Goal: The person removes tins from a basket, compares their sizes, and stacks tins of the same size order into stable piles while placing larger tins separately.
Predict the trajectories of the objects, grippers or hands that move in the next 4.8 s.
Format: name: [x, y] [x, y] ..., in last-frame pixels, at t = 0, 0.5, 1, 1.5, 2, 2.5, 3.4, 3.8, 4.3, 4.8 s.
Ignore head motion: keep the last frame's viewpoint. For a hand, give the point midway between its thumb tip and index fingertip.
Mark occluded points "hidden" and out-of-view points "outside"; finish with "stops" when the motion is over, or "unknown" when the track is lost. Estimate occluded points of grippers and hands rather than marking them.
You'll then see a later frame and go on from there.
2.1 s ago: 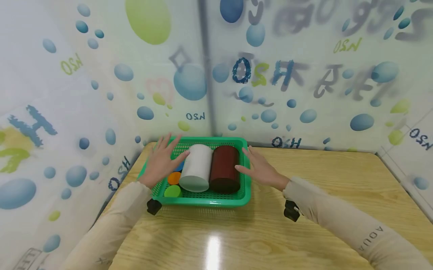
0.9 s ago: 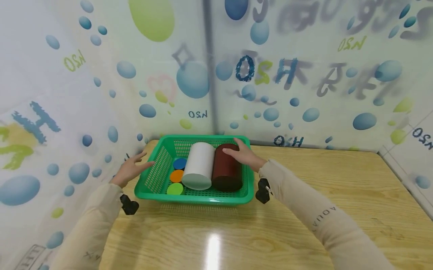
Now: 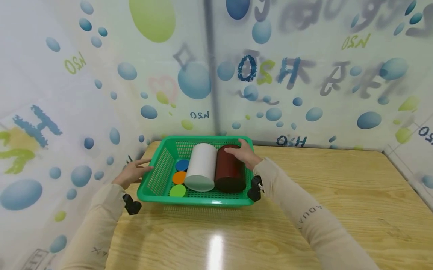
right hand: [229, 144] [225, 147] [225, 149] stops

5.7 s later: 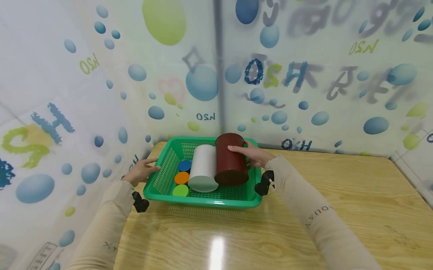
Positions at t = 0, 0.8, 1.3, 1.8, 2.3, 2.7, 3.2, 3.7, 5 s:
large dark red tin: [231, 160] [240, 146] [261, 142] [294, 141] [327, 145] [343, 151] [341, 156] [339, 158] [337, 161]
right hand: [233, 143] [250, 132] [272, 129] [305, 128] [340, 136] [356, 143] [354, 149] [348, 152] [342, 161]

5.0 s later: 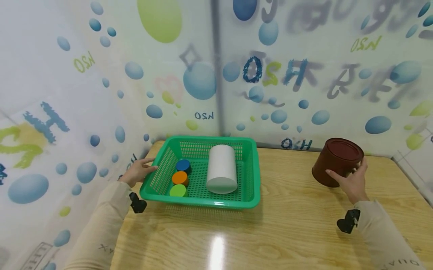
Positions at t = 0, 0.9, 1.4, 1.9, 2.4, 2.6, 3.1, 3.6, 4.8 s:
right hand: [342, 162] [348, 168] [317, 160] [274, 149] [239, 145] [232, 140] [223, 139] [224, 149] [222, 158]

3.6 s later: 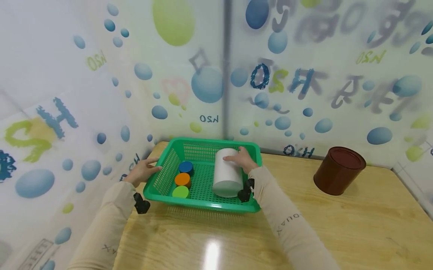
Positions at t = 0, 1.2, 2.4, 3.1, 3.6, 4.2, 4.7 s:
large white tin: [228, 173] [231, 173] [228, 164] [232, 158] [252, 162] [306, 167] [341, 188]
right hand: [229, 152] [226, 161] [225, 151] [232, 143] [256, 146] [315, 153] [353, 179]

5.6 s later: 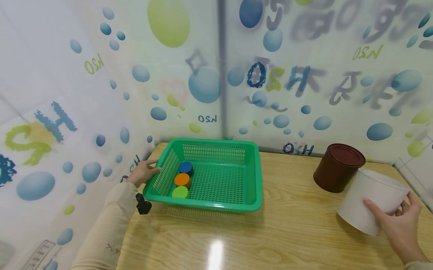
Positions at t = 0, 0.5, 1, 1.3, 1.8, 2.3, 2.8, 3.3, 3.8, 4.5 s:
right hand: [382, 196] [382, 196] [378, 197] [375, 199] [374, 197] [389, 213] [355, 219] [312, 196] [275, 161] [230, 141]

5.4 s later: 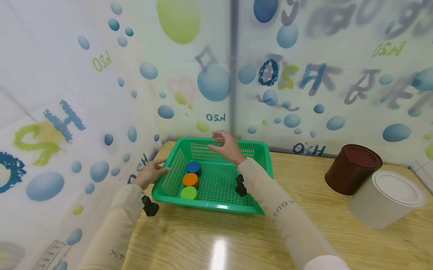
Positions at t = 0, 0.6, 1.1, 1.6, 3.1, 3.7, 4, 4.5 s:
small blue tin: [194, 168] [194, 168] [194, 168] [194, 169] [209, 171] [213, 173] stops
right hand: [206, 140] [198, 152] [195, 162] [192, 165] [205, 170] stops

